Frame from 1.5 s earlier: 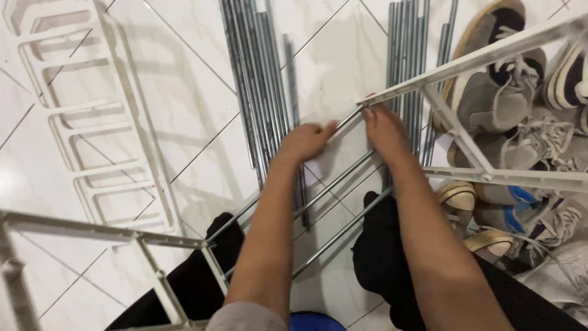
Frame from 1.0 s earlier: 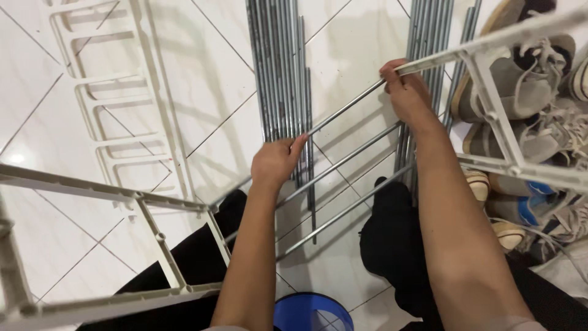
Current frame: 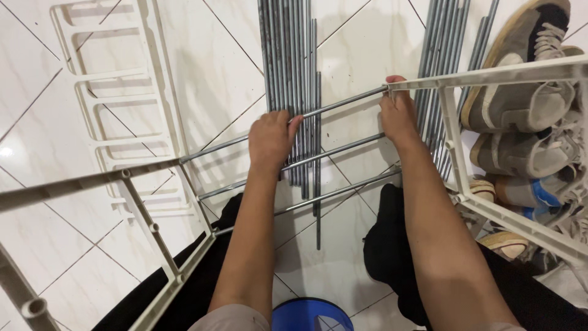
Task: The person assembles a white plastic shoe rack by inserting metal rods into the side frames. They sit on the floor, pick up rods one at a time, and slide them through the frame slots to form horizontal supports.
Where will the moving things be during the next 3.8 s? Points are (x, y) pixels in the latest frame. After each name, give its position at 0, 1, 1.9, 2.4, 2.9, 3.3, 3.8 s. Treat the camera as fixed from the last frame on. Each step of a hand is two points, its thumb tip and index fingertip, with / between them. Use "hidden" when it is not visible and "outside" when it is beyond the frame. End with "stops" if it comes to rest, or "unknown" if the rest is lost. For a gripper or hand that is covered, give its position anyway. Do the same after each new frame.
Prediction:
white plastic side frame: (452, 143) (468, 149) (468, 142) (456, 142) (453, 139) (447, 141) (445, 140)
gray metal rod: (285, 122) (283, 129) (283, 129) (281, 128) (276, 125) (273, 124) (277, 117)
left hand: (301, 117)/(286, 124) (385, 87)/(375, 88) (355, 102)/(337, 108) (357, 101)/(338, 107) (358, 98)/(341, 102) (331, 107)/(311, 110) (321, 109)/(306, 111)
right hand: (386, 95)/(388, 83) (392, 84)/(386, 80) (373, 97)/(388, 98) (368, 91)/(381, 86) (368, 90)/(383, 87) (358, 90)/(386, 93) (361, 87)/(381, 95)

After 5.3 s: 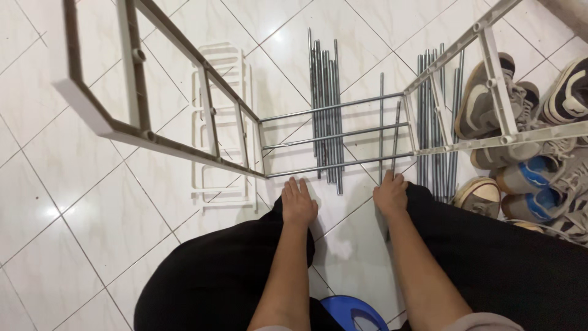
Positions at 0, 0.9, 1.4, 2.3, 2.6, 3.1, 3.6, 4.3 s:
gray metal rod: (394, 161) (349, 138) (347, 155) stops
gray metal rod: hidden hidden hidden hidden hidden hidden (420, 150) outside
left hand: (314, 202)/(299, 178) (311, 186)/(303, 161) (329, 184)/(313, 160) (370, 218)/(365, 210) (369, 214)/(365, 206) (366, 208)/(363, 201) (372, 209)/(368, 199) (426, 221)/(430, 203)
right hand: (377, 188)/(390, 174) (351, 177)/(354, 164) (363, 189)/(367, 181) (425, 226)/(427, 225) (410, 216)/(413, 216) (398, 203)/(410, 201) (397, 216)/(407, 210) (575, 224)/(542, 222)

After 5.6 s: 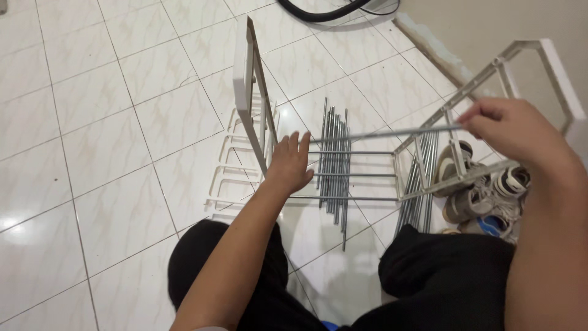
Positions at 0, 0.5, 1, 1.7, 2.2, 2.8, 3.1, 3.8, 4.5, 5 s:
white plastic side frame: (260, 110) (260, 110) (260, 110) (260, 110) (267, 115) (258, 119) (255, 118) (254, 119) (259, 121) (260, 122)
gray metal rod: (386, 134) (404, 145) (401, 139) (336, 107) (321, 132) (368, 183) (368, 182) (355, 182) stops
left hand: (311, 170)/(307, 132) (315, 156)/(307, 155) (301, 151)/(291, 150) (297, 174)/(300, 165) (279, 173)/(264, 165) (271, 168)/(262, 156) (271, 171)/(263, 155) (270, 174)/(263, 164) stops
right hand: (472, 122)/(461, 122) (393, 148)/(404, 138) (373, 141)/(386, 135) (352, 121)/(352, 115) (327, 156)/(328, 160) (326, 182)/(314, 173) (322, 176)/(314, 168) (313, 176)/(311, 172) (305, 175)/(308, 172) (303, 173)/(308, 184)

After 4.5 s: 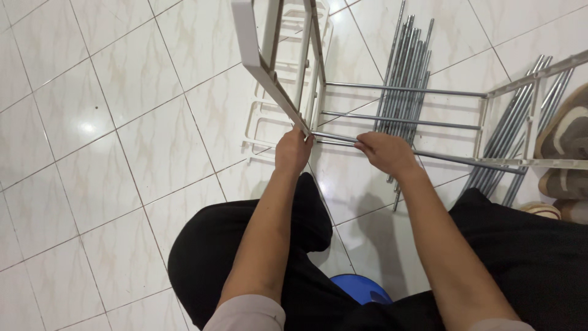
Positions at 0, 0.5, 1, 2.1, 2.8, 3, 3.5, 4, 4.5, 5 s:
white plastic side frame: (301, 69) (302, 72) (303, 73) (303, 79) (300, 84) (297, 81) (293, 81) (296, 82) (298, 79) (303, 83)
gray metal rod: (415, 152) (418, 150) (417, 152) (403, 159) (409, 167) (401, 164) (398, 164) (407, 164) (405, 163) (408, 167)
left hand: (312, 137)/(302, 126) (316, 140)/(303, 125) (313, 138)/(304, 126) (310, 142)/(301, 134) (315, 145)/(304, 136) (308, 140)/(299, 132) (306, 139)/(297, 133) (308, 142)/(300, 136) (310, 141)/(302, 136) (311, 145)/(305, 141)
right hand: (357, 144)/(360, 139) (353, 139)/(357, 151) (344, 142)/(350, 140) (327, 148)/(338, 144) (331, 141)/(342, 156) (323, 142)/(332, 147) (318, 142)/(329, 145) (321, 136)/(330, 152) (319, 145)/(325, 142) (323, 142)/(327, 151)

